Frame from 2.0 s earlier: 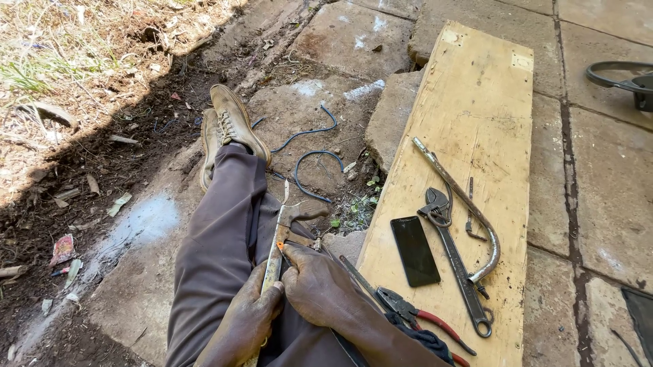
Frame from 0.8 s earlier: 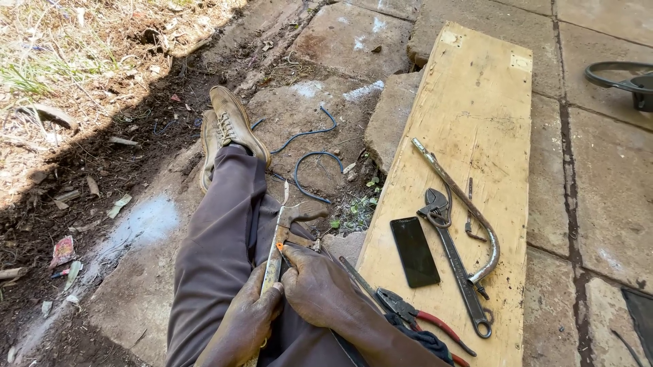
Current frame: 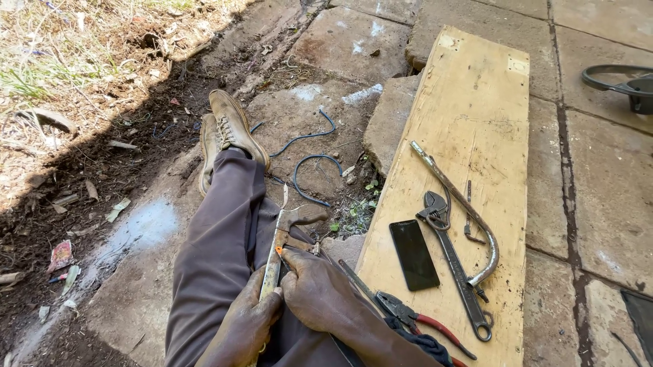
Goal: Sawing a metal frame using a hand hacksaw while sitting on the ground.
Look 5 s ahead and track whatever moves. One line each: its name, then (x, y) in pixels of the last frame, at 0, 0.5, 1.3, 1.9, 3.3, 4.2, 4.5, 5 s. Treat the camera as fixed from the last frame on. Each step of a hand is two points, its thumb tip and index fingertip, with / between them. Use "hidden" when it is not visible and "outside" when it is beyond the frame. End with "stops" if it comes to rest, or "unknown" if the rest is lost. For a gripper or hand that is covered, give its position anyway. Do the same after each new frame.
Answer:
hand hacksaw with orange tip: (281, 253) (281, 251) (283, 244) (279, 244) (282, 238) (284, 244) (283, 247) (285, 250)
right hand: (294, 277)/(284, 265) (294, 275)/(285, 258) (294, 268)/(289, 243) (294, 269)/(283, 243) (293, 259)/(285, 237) (297, 265)/(285, 242) (299, 270)/(288, 245) (299, 275)/(291, 251)

